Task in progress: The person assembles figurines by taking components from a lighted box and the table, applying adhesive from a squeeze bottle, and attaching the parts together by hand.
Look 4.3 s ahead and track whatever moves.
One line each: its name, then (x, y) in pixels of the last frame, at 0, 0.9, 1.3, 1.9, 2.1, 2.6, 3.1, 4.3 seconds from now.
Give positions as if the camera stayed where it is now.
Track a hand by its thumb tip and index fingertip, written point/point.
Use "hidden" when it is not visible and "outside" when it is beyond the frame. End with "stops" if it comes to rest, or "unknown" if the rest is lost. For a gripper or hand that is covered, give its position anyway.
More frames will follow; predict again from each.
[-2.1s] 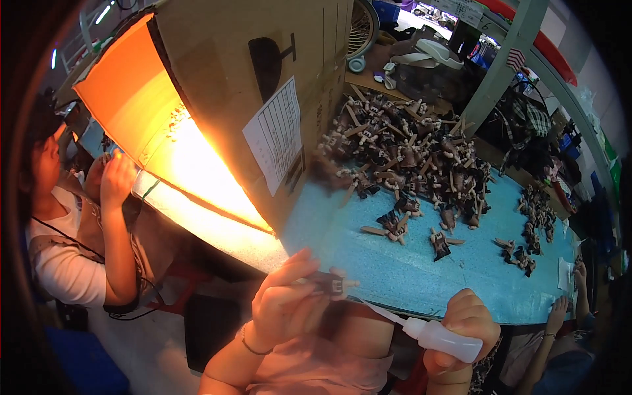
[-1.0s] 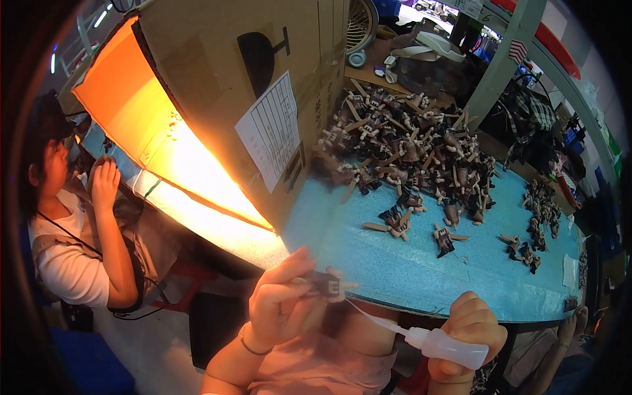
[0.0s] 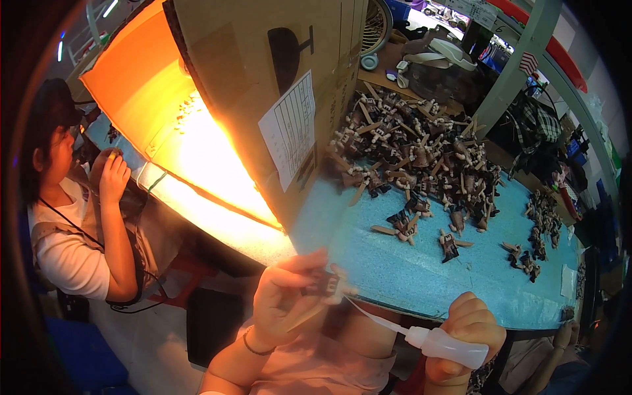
translucent glue squeeze bottle: (449, 348) (460, 348) (449, 343) (369, 228) (393, 196) hidden hidden hidden
brown and beige figurine with sword: (327, 284) (321, 292) (325, 292) (265, 279) (230, 278) (188, 277) (201, 284) (268, 298)
left hand: (319, 296)/(312, 284) (316, 314)/(304, 285) (318, 311)/(306, 285) (251, 292)/(260, 264) (222, 289)/(235, 268) (180, 285)/(190, 265) (190, 292)/(199, 272) (252, 311)/(267, 288)
right hand: (437, 382)/(462, 329) (454, 375)/(470, 327) (440, 376)/(463, 324) (367, 236)/(373, 218) (386, 210)/(396, 195) (229, 183)/(230, 182) (275, 132)/(278, 133) (276, 297)/(271, 280)

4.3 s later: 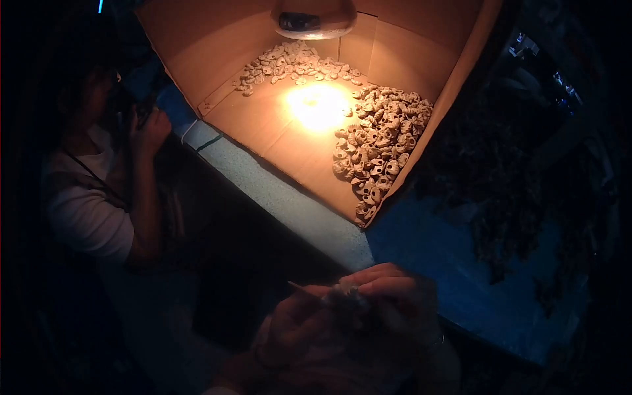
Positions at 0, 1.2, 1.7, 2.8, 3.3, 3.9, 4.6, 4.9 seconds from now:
brown and beige figurine with sword: (348, 301) (310, 284) (304, 281) (351, 298) (368, 293) (379, 306) (376, 317) (357, 310)
small beige figurine component: (351, 290) (320, 271) (309, 265) (349, 278) hidden hidden hidden (354, 292)
left hand: (326, 314)/(345, 290) (317, 297)/(303, 269) (307, 293)/(299, 273) (367, 335)/(344, 268) (376, 321)/(353, 264) (380, 330)/(373, 280) (380, 341)/(362, 288) (360, 345)/(331, 276)
right hand: (356, 301)/(363, 285) (329, 290)/(331, 277) (312, 294)/(318, 270) (348, 324)/(355, 267) (381, 315)/(372, 263) (388, 334)/(377, 276) (407, 337)/(381, 284) (374, 336)/(363, 279)

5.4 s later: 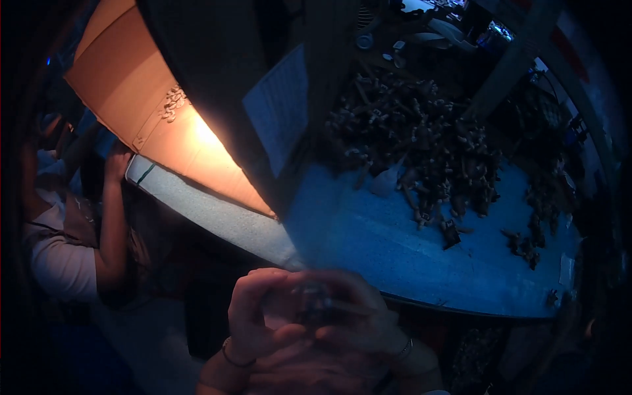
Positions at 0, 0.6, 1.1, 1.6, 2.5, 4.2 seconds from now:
translucent glue squeeze bottle: (385, 181) (385, 181) (395, 178) (437, 249) (450, 370) (452, 375)
brown and beige figurine with sword: (314, 302) (517, 240) stops
brown and beige figurine with sword: (450, 233) (449, 221) (335, 261) (296, 262) (321, 302) (310, 293)
left hand: (309, 334)/(283, 271) (450, 247)/(452, 225) (340, 265)/(342, 249) (306, 266)/(293, 247) (312, 290)/(299, 292) (325, 300)/(289, 280)
right hand: (320, 331)/(322, 268) (506, 246)/(524, 237) (389, 198)/(404, 177) (422, 255)/(429, 239) outside/(457, 338) outside/(459, 341)

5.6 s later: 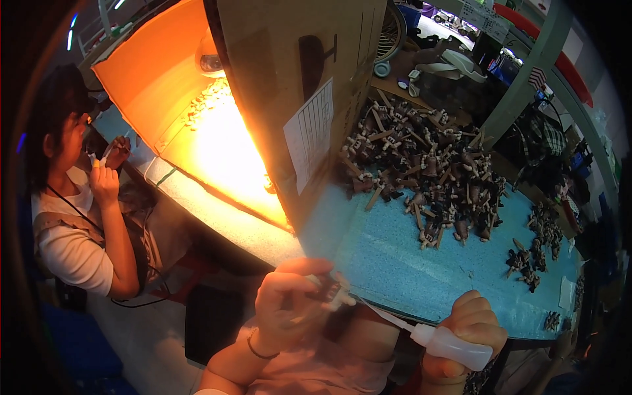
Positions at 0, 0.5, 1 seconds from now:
translucent glue squeeze bottle: (454, 347) (444, 347) (422, 245)
brown and beige figurine with sword: (333, 291) (334, 289) (303, 279)
left hand: (336, 307)/(311, 285) (333, 303)/(314, 284) (313, 298)/(287, 282)
right hand: (440, 382)/(464, 331) (423, 379)/(454, 331) (418, 250)/(424, 241)

